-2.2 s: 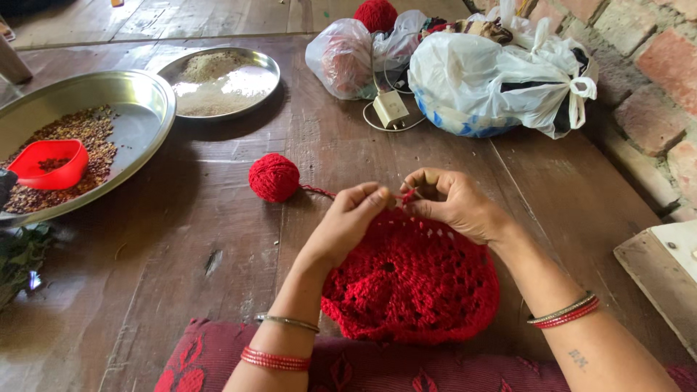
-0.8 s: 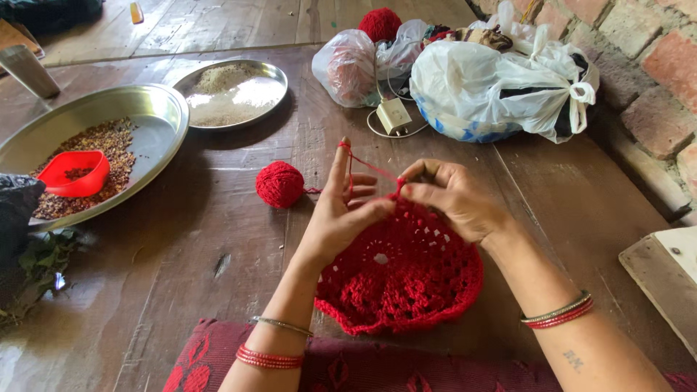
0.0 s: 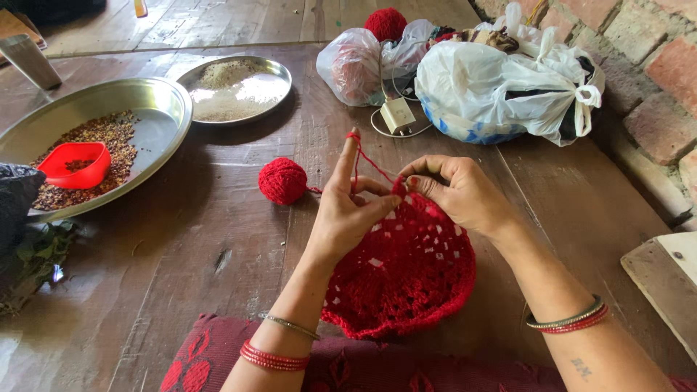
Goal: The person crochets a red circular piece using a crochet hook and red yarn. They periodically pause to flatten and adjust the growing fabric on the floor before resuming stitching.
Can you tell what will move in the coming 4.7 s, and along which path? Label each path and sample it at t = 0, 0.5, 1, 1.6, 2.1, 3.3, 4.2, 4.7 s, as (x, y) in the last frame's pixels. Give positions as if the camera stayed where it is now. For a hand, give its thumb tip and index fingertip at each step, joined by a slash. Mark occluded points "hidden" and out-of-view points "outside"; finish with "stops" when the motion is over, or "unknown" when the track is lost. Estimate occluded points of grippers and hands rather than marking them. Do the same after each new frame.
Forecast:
red crocheted piece: (401, 270) (404, 271) (404, 270) (400, 270) (403, 273) (401, 275) (397, 293) (401, 291)
metal crochet hook: (403, 183) (398, 179) (399, 184) (393, 179) (398, 175) (406, 180) (415, 192) (412, 185)
left hand: (395, 202)/(348, 132) (398, 196)/(350, 125) (391, 196)/(360, 120) (389, 186)/(340, 120) (392, 190)/(349, 119) (393, 192)/(386, 132) (382, 207)/(389, 163) (399, 212)/(407, 170)
right hand: (406, 182)/(398, 178) (402, 175)/(403, 169) (405, 183)/(407, 184) (398, 180)/(393, 184) (404, 179)/(409, 171) (411, 179)/(403, 185) (425, 195)/(425, 198) (421, 185)/(431, 201)

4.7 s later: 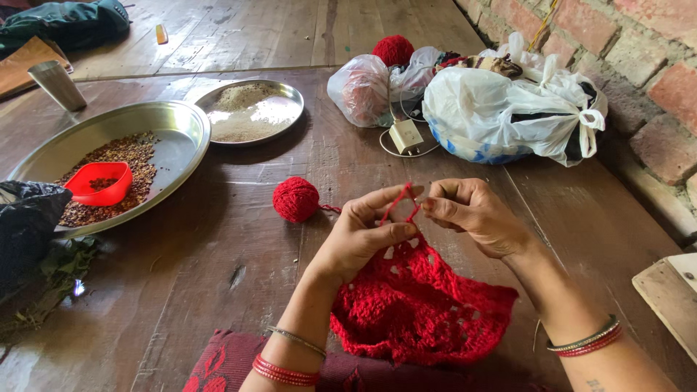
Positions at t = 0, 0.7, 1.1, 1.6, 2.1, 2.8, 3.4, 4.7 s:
red crocheted piece: (412, 305) (418, 302) (409, 309) (405, 322) (414, 303) (417, 286) (406, 283) (407, 283)
metal crochet hook: (420, 204) (412, 192) (420, 199) (434, 223) (433, 201) (443, 164) (422, 202) (414, 209)
left hand: (409, 229)/(416, 189) (402, 219)/(404, 181) (392, 224)/(394, 210) (398, 251)/(393, 238) (417, 229)/(406, 161) (399, 231)/(393, 152) (385, 220)/(370, 150) (387, 210)/(367, 152)
right hand: (429, 203)/(439, 218) (420, 197)/(418, 197) (431, 201)/(436, 194) (446, 224)/(450, 226) (439, 203)/(442, 213) (449, 168)/(452, 189) (439, 204)/(440, 203) (426, 208)/(436, 201)

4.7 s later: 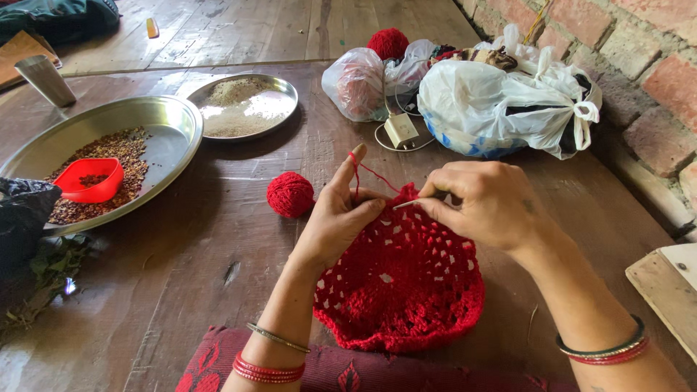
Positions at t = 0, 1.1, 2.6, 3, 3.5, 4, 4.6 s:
red crocheted piece: (401, 278) (403, 279) (396, 289) (400, 279) (415, 273) stops
metal crochet hook: (407, 204) (407, 206) (386, 202) (398, 205) (429, 199) (421, 195) (414, 201)
left hand: (380, 205)/(360, 146) (383, 209)/(357, 146) (385, 203)/(342, 132) (378, 208)/(354, 150) (415, 226)/(405, 149) (392, 212)/(375, 154) (399, 196)/(374, 149)
right hand: (419, 202)/(429, 195) (418, 205)/(429, 200) (390, 204)/(394, 206) (410, 204)/(422, 202) (436, 199)/(439, 207) (433, 197)/(438, 198) (428, 201)/(435, 194)

